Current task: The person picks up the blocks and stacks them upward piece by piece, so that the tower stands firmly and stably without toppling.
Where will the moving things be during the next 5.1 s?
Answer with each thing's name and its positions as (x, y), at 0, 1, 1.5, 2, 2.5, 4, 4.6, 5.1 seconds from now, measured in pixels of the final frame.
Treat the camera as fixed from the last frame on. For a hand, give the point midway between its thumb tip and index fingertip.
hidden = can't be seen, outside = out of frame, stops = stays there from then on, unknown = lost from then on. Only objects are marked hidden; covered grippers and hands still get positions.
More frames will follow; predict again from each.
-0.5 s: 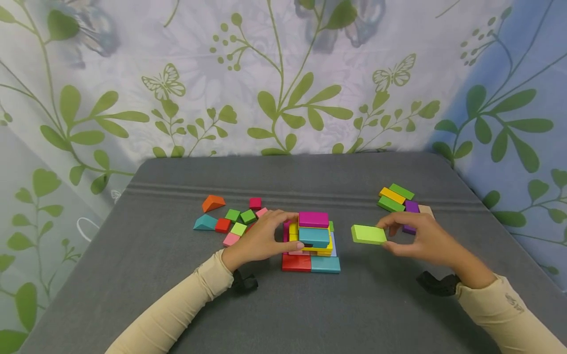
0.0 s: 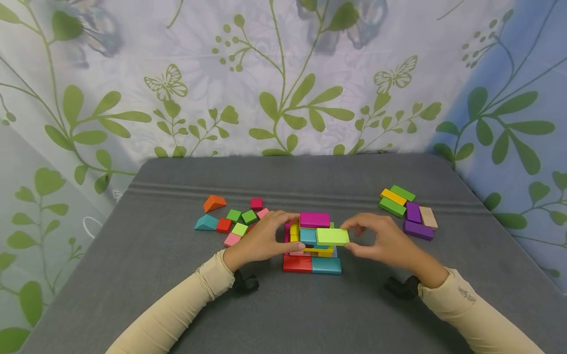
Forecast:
lime green rectangular block: (332, 236) (315, 234) stops
green rectangular block: (392, 206) (392, 206) (392, 206) (392, 206) (391, 207) (327, 212) (317, 215) (316, 215)
right hand: (350, 240) (336, 236) (333, 229) (372, 205) (407, 210) (342, 214) (331, 218) (330, 218)

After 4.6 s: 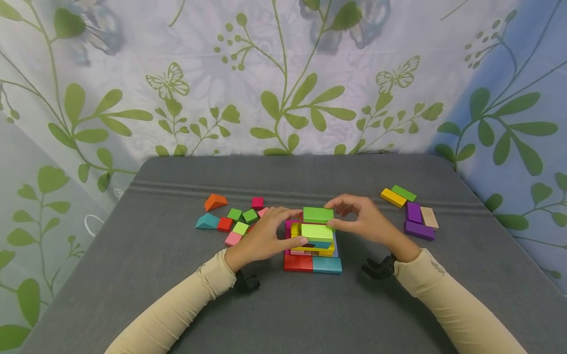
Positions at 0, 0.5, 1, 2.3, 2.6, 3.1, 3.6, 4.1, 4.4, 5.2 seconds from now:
purple rectangular block: (420, 230) (420, 230) (420, 230) (419, 230) (413, 234) (383, 225) (346, 230) (325, 233) (320, 230) (319, 229)
right hand: (332, 217) (332, 217) (333, 216) (432, 235) (425, 240) (397, 233) (360, 235) (338, 236) (334, 235) (343, 220)

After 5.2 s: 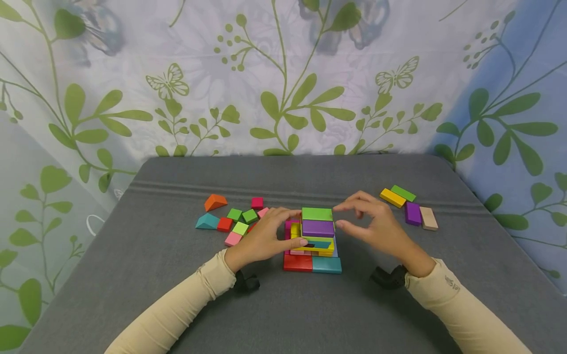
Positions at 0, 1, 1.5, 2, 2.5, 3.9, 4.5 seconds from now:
yellow rectangular block: (393, 198) (392, 197) (385, 204) (353, 200) (325, 207) (318, 210) (318, 210)
right hand: (342, 219) (407, 202) (398, 208) (367, 204) (342, 210) (388, 200) (418, 206)

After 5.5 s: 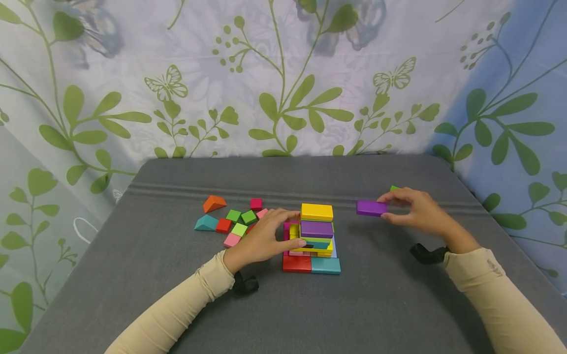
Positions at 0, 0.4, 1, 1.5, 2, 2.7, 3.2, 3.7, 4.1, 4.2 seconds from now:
purple rectangular block: (372, 207) (346, 211) (319, 226) stops
light pink cube: (261, 212) (261, 212) (261, 212) (261, 212) (261, 212) (261, 212) (263, 215) (282, 200) (307, 205) (308, 207)
left hand: (305, 229) (306, 229) (305, 230) (305, 221) (306, 219) (276, 209) (265, 221) (282, 204) (308, 207) (311, 209)
right hand: (386, 212) (360, 215) (335, 230) (334, 219) (334, 220) (328, 223) stops

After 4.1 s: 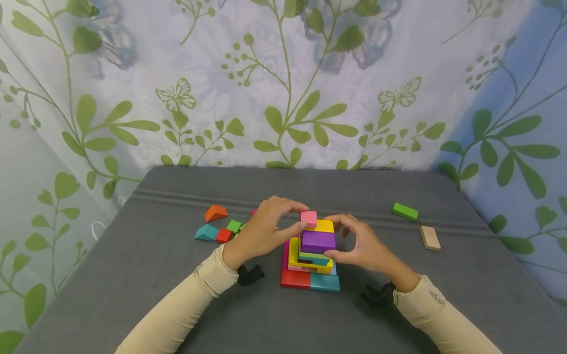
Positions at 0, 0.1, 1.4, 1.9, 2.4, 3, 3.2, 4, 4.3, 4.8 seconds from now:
magenta cube: (253, 212) (253, 212) (261, 219) (274, 218) (301, 200) (328, 221) stops
left hand: (310, 221) (312, 223) (267, 219) (275, 220) (304, 205) (329, 225) (327, 226) (318, 221) (287, 214) (255, 231)

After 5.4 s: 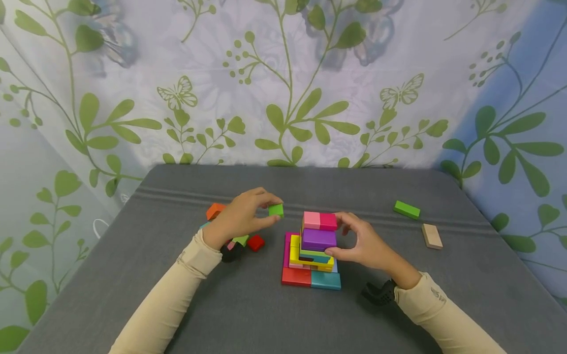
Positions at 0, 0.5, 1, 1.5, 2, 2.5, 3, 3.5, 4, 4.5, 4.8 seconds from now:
green cube: (276, 209) (308, 229) (311, 234) stops
red cube: (255, 242) (255, 242) (255, 242) (255, 242) (255, 242) (255, 241) (269, 227) (304, 221) (332, 231) stops
left hand: (284, 215) (311, 233) (317, 239) (313, 234) (266, 235) (257, 247) (270, 231) (305, 225) (331, 234) (328, 236) (310, 225)

